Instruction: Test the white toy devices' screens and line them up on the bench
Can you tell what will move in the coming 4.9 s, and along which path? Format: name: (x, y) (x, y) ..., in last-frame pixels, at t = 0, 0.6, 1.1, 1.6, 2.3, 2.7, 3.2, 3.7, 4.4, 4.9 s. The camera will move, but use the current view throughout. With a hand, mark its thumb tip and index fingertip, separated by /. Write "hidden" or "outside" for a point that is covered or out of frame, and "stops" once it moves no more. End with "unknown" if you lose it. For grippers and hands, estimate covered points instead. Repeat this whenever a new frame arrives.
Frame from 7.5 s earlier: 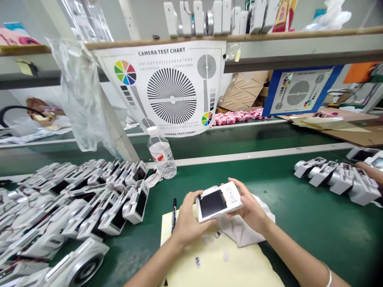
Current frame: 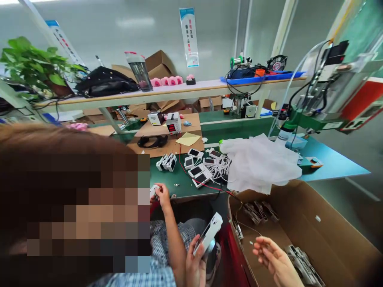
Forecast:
white toy camera: (209, 234) (200, 236) (200, 230) (197, 215) (206, 226) (200, 221) (194, 216) (193, 186) (200, 179) (201, 179)
left hand: (200, 245)/(200, 237) (183, 203)/(183, 199) (149, 180)/(155, 185) (167, 180)/(168, 172) (207, 190)/(215, 186) unknown
right hand: (262, 248)/(257, 242) (244, 211)/(240, 212) (218, 173)/(217, 170) (216, 180)/(215, 175) (210, 167)/(210, 168) (217, 187)/(219, 186) (210, 177)/(212, 179) (211, 172)/(210, 175) (209, 174)/(207, 178) (211, 174)/(210, 179)

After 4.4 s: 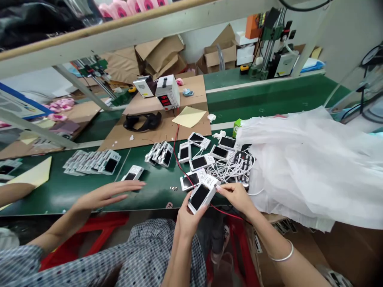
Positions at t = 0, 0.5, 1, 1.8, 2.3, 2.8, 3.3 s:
white toy camera: (202, 194) (203, 194) (204, 194) (208, 193) (208, 192) (209, 193) (212, 192)
white charging cable: (218, 187) (222, 186) (221, 188) (226, 192) stops
right hand: (217, 189)/(213, 192) (221, 188)/(218, 194) (219, 189)/(221, 195) stops

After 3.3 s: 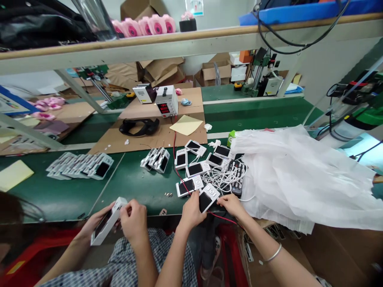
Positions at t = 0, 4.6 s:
left hand: (203, 210)/(201, 190) outside
right hand: (215, 198)/(217, 202) outside

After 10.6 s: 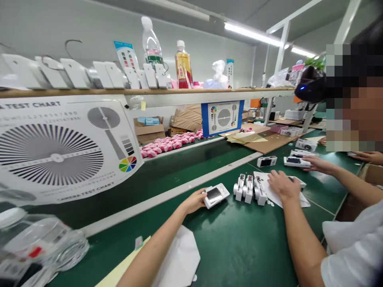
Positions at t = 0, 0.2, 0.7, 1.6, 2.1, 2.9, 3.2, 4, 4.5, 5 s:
white toy camera: (216, 195) (195, 226) outside outside outside outside outside outside outside outside
left hand: (212, 191)/(214, 189) (179, 226)/(188, 215) unknown
right hand: (296, 169)/(278, 174) (268, 194)/(258, 187) outside outside outside outside outside outside outside outside

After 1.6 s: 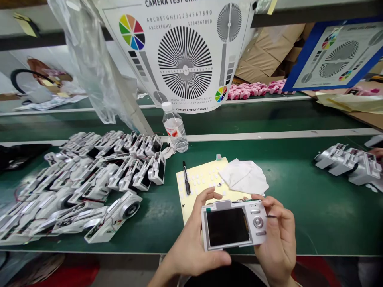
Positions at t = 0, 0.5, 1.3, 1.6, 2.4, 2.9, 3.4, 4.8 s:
white toy camera: (234, 225) (217, 200) (212, 201) (214, 203) (213, 204) (211, 200) (211, 202) (208, 198)
small black memory card: (272, 217) (246, 206) hidden hidden hidden hidden hidden (231, 197)
left hand: (231, 256)/(213, 192) (209, 209)/(206, 191) (211, 214)/(196, 187) (212, 215)/(197, 188) (213, 214)/(198, 189) (211, 210)/(197, 187) (213, 212)/(197, 188) (210, 207)/(193, 187)
right hand: (271, 217)/(268, 217) (247, 206)/(250, 214) (237, 200)/(240, 211) (238, 200)/(235, 204) (238, 198)/(237, 205) (235, 198)/(236, 203) (235, 198)/(238, 203) (232, 195)/(234, 199)

